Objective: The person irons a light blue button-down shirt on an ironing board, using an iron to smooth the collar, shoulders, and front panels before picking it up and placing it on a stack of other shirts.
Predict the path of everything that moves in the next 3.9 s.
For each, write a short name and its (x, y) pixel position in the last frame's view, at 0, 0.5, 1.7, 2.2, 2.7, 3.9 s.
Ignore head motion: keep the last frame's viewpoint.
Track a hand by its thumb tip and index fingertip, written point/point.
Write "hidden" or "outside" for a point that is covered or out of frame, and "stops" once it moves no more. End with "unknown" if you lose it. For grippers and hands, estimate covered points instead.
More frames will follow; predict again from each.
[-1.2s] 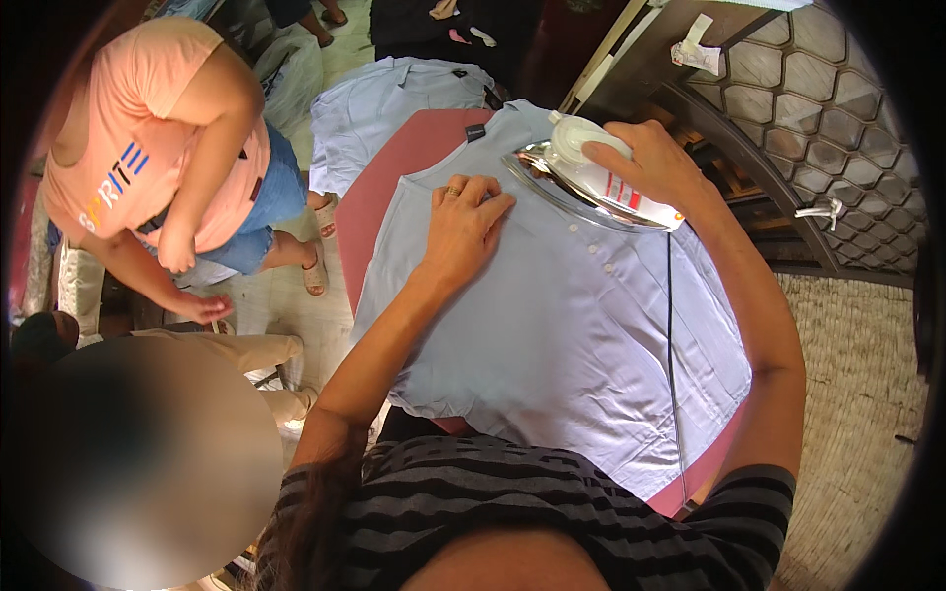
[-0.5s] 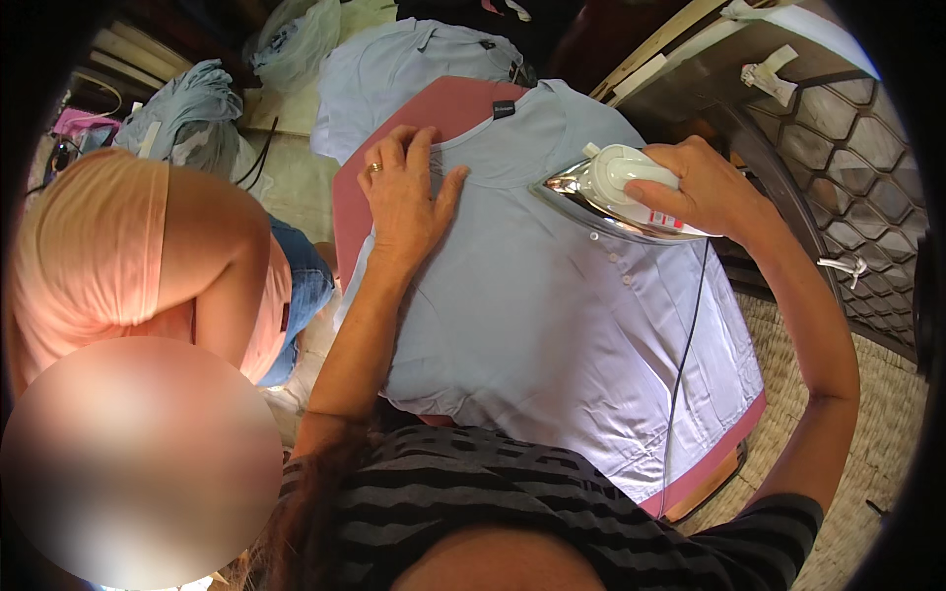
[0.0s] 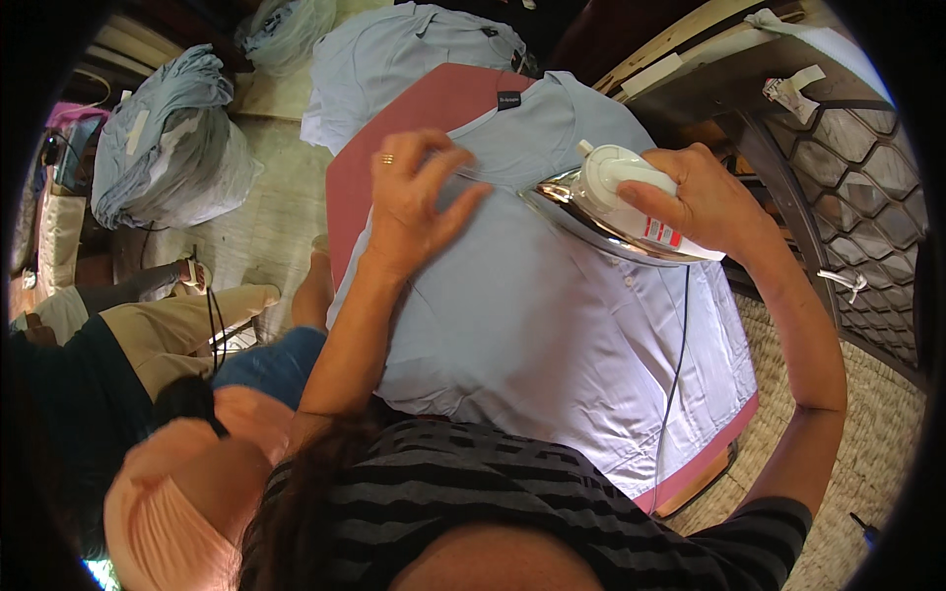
white clothes iron: (624, 207) (617, 212) (611, 225) (668, 207) (599, 168) (443, 233)
left hand: (481, 196)/(467, 161) (488, 226)/(493, 220) (457, 194)/(453, 171) (451, 184)/(448, 162) (426, 174)/(414, 139) (376, 132)/(388, 122)
right hand: (623, 192)/(641, 192) (620, 195)/(638, 195) (612, 215)/(629, 210) (683, 194)/(687, 190) (597, 145)/(613, 144) (441, 209)/(478, 227)

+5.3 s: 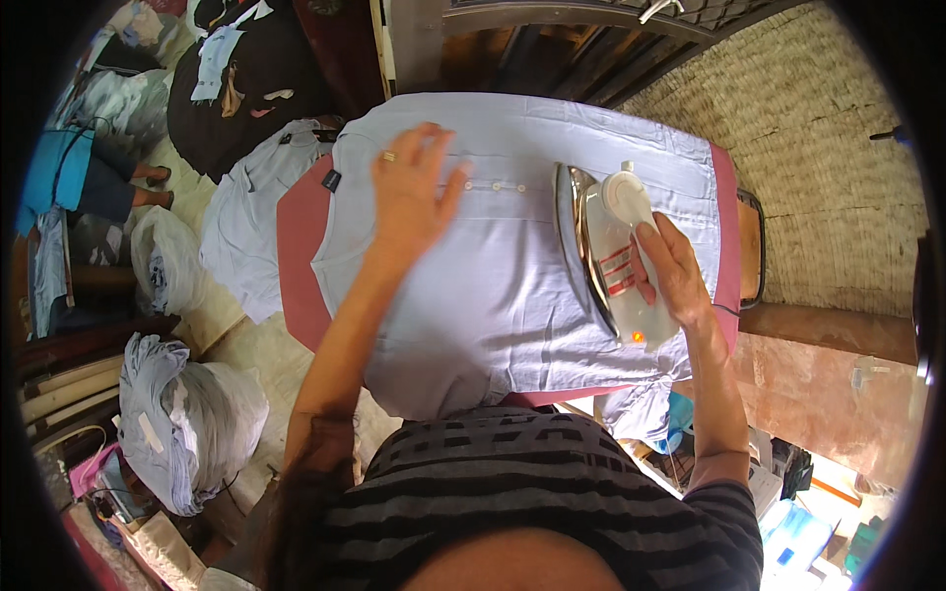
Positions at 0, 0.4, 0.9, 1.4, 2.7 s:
white clothes iron: (618, 254) (598, 208) (595, 198) (677, 232) (732, 244)
left hand: (457, 167)/(441, 132) (464, 191)/(443, 149) (450, 189)/(432, 145) (576, 226)/(570, 172) (583, 221)/(575, 174)
right hand: (636, 226)/(634, 249) (604, 172)/(599, 190) (597, 164)/(596, 174) (700, 199)/(684, 216) (750, 218)/(739, 225)

